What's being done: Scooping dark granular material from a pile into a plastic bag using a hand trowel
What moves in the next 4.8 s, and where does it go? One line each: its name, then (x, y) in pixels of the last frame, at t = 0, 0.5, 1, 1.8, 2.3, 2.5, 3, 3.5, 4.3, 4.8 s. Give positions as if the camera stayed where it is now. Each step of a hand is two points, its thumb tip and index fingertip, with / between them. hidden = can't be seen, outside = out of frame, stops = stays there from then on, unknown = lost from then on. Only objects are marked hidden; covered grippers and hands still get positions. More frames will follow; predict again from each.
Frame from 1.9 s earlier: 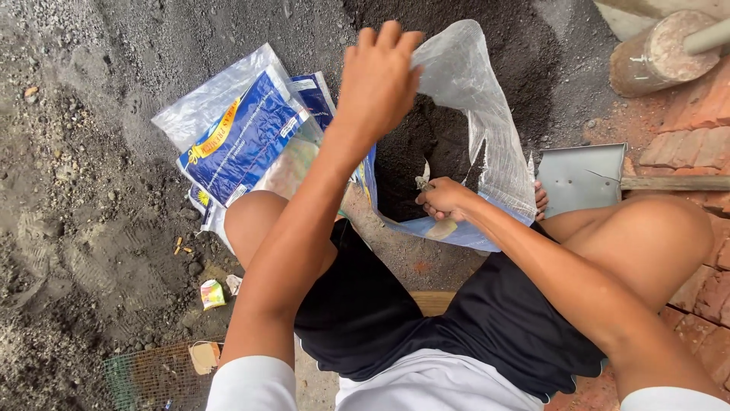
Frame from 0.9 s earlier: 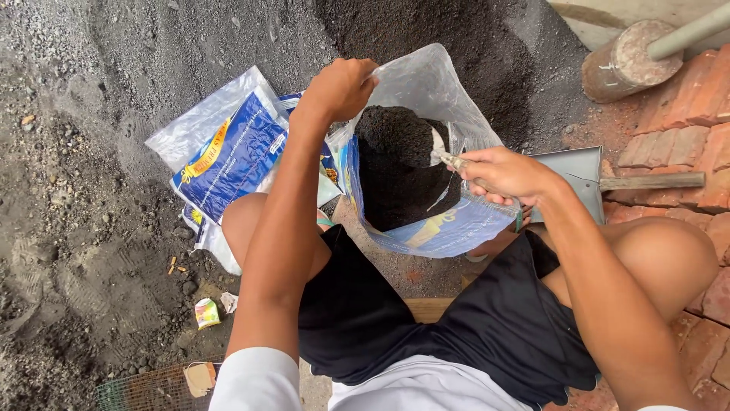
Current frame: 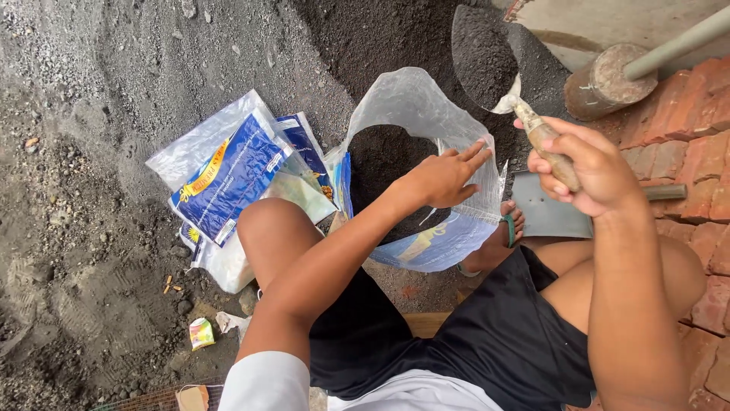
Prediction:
metal hand trowel with wooden handle: (513, 100) (468, 101) (489, 86) (408, 227) (410, 204) (421, 187) (446, 168) (421, 166) (397, 194) (401, 186)
left hand: (480, 189)/(491, 149) (407, 91)/(402, 61) (344, 123)/(338, 141) (379, 104)/(365, 111) (370, 97)/(361, 111) (371, 95)/(363, 100) (436, 151)/(454, 133) (427, 112)/(437, 80) (362, 102)/(353, 119) (476, 176)/(488, 155)
right hand: (544, 143)/(541, 112) (467, 133)/(473, 126) (516, 137)/(503, 109) (434, 244)/(436, 235) (429, 211)/(435, 195) (439, 196)/(452, 188) (455, 176)/(460, 169) (436, 199)/(431, 177) (384, 215)/(390, 216) (398, 228)/(400, 225)

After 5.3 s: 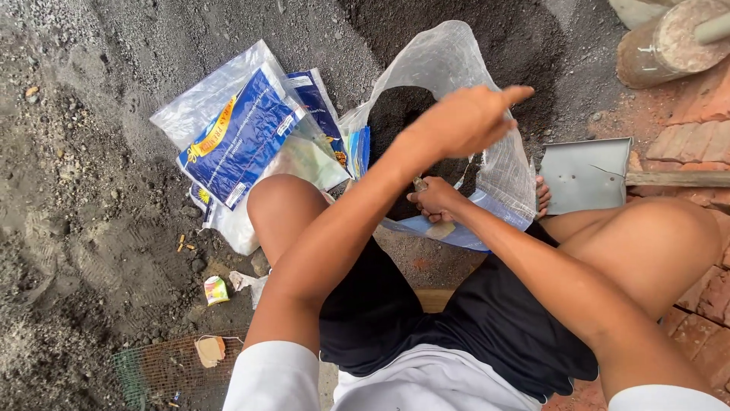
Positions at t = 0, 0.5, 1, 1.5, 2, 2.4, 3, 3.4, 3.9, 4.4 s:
metal hand trowel with wooden handle: (419, 184) (423, 167) (454, 150) (529, 105) (564, 71) (531, 58) (570, 63) (485, 149) (431, 108) (425, 143)
left hand: (506, 119)/(524, 91) (382, 67)/(374, 25) (382, 58)/(365, 73) (492, 176)/(491, 142) (486, 121)/(485, 108) (396, 81)/(395, 63) (390, 44)/(377, 69) (415, 50)/(401, 37) (411, 50)/(404, 58) (387, 60)/(372, 77)
right hand: (410, 196)/(423, 184) (428, 196)/(432, 191) (482, 185)/(469, 179) (599, 160)/(574, 122) (579, 116)/(559, 100) (537, 85)/(531, 79) (611, 136)/(605, 86) (523, 192)/(515, 160) (450, 153)/(443, 116) (455, 191)/(435, 159)

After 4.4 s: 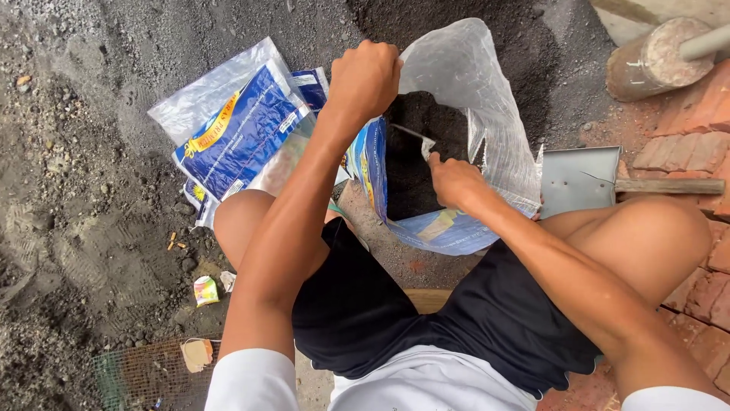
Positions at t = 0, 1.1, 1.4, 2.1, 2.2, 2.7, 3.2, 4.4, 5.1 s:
metal hand trowel with wooden handle: (427, 145) (440, 173) (440, 174) (405, 177) (408, 176) (424, 158) (476, 132) (531, 83) (551, 33)
left hand: (395, 61)/(380, 76) (461, 70)/(460, 42) (412, 103)/(395, 88) (367, 99)/(376, 100) (352, 93)/(363, 97) (423, 94)/(417, 100) (478, 201)/(466, 207) (398, 91)/(381, 84) (392, 63)/(375, 83)
right hand: (455, 192)/(436, 161) (447, 200)/(447, 174) (447, 197)/(456, 188) (398, 198)/(409, 194) (405, 197)/(413, 195) (438, 184)/(436, 181) (513, 157)/(491, 157) (531, 111)/(528, 103) (559, 79)/(548, 60)

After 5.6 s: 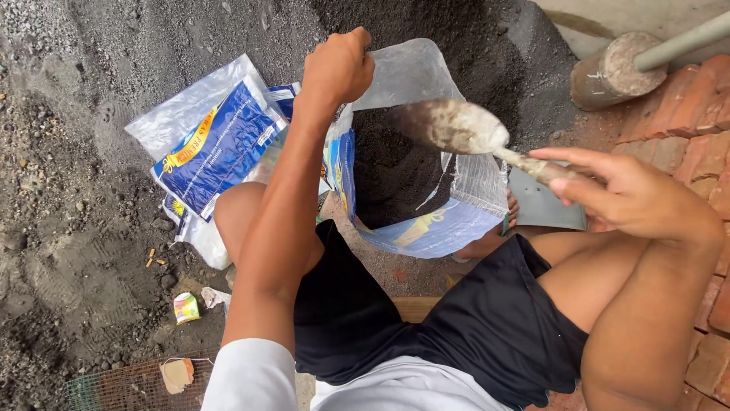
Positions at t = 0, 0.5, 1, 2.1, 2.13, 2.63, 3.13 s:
metal hand trowel with wooden handle: (497, 146) (442, 182) (419, 192) (437, 199) (436, 199) (437, 137) (421, 148)
left hand: (363, 55)/(361, 50) (403, 61)/(392, 70) (395, 84)/(378, 83) (349, 85)/(357, 91) (353, 83)/(360, 89) (387, 85)/(380, 85) (408, 83)/(394, 77)
right hand: (557, 185)/(529, 158) (491, 194)/(466, 200) (453, 210)/(446, 213) (460, 225)/(465, 204) (460, 225)/(465, 202) (456, 181)/(451, 148) (424, 185)/(434, 175)

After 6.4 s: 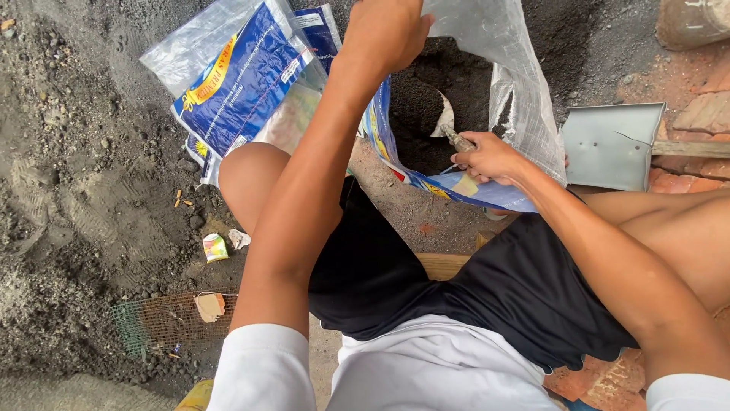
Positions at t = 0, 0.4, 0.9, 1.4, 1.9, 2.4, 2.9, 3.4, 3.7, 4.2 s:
metal hand trowel with wooden handle: (446, 126) (475, 105) (560, 75) (612, 69) (612, 31) outside (596, 92) (473, 82) (445, 79) (476, 100)
open blue and clear plastic bag of dark sand: (462, 103) (467, 105) (472, 107) (483, 103) (477, 105) (478, 102) (467, 107) (473, 104) (474, 96) (472, 102)
left hand: (432, 19)/outside outside (526, 141)/(537, 95) (504, 116)/(472, 114) (450, 21)/outside (447, 26)/(433, 16) outside/(398, 13) outside outside outside
right hand: (453, 161)/(460, 134) (499, 146)/(496, 114) (613, 136)/(578, 94) (695, 138)/(654, 91) (614, 68)/(612, 53) outside (666, 149)/(634, 103) (494, 137)/(483, 88) (467, 123)/(457, 90) (497, 144)/(486, 108)

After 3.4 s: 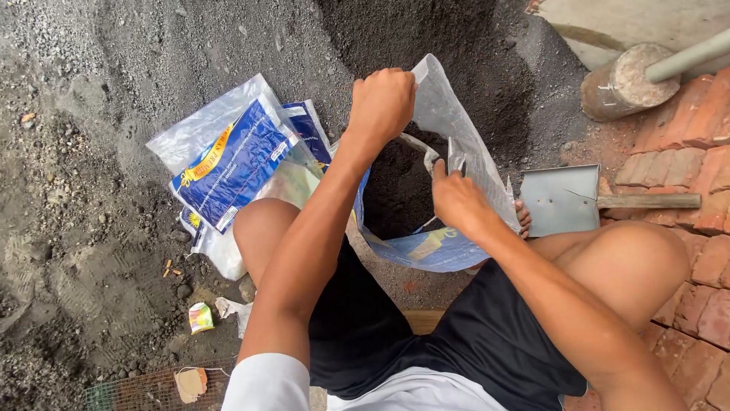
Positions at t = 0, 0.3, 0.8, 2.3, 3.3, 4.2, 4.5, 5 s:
metal hand trowel with wooden handle: (430, 156) (410, 153) (436, 170) (440, 163) (406, 196) (414, 190) (440, 186) (517, 140)
left hand: (411, 84)/(402, 95) (418, 87)/(416, 45) (463, 81)/(462, 64) (387, 121)/(366, 77) (401, 95)/(392, 105) (420, 96)/(415, 50) (372, 118)/(365, 133) (413, 107)/(405, 136)
right hand: (452, 199)/(439, 160) (432, 188)/(421, 162) (457, 205)/(446, 176) (452, 197)/(450, 169) (399, 219)/(407, 215) (432, 223)/(430, 199) (482, 218)/(456, 197) (592, 201)/(553, 161)

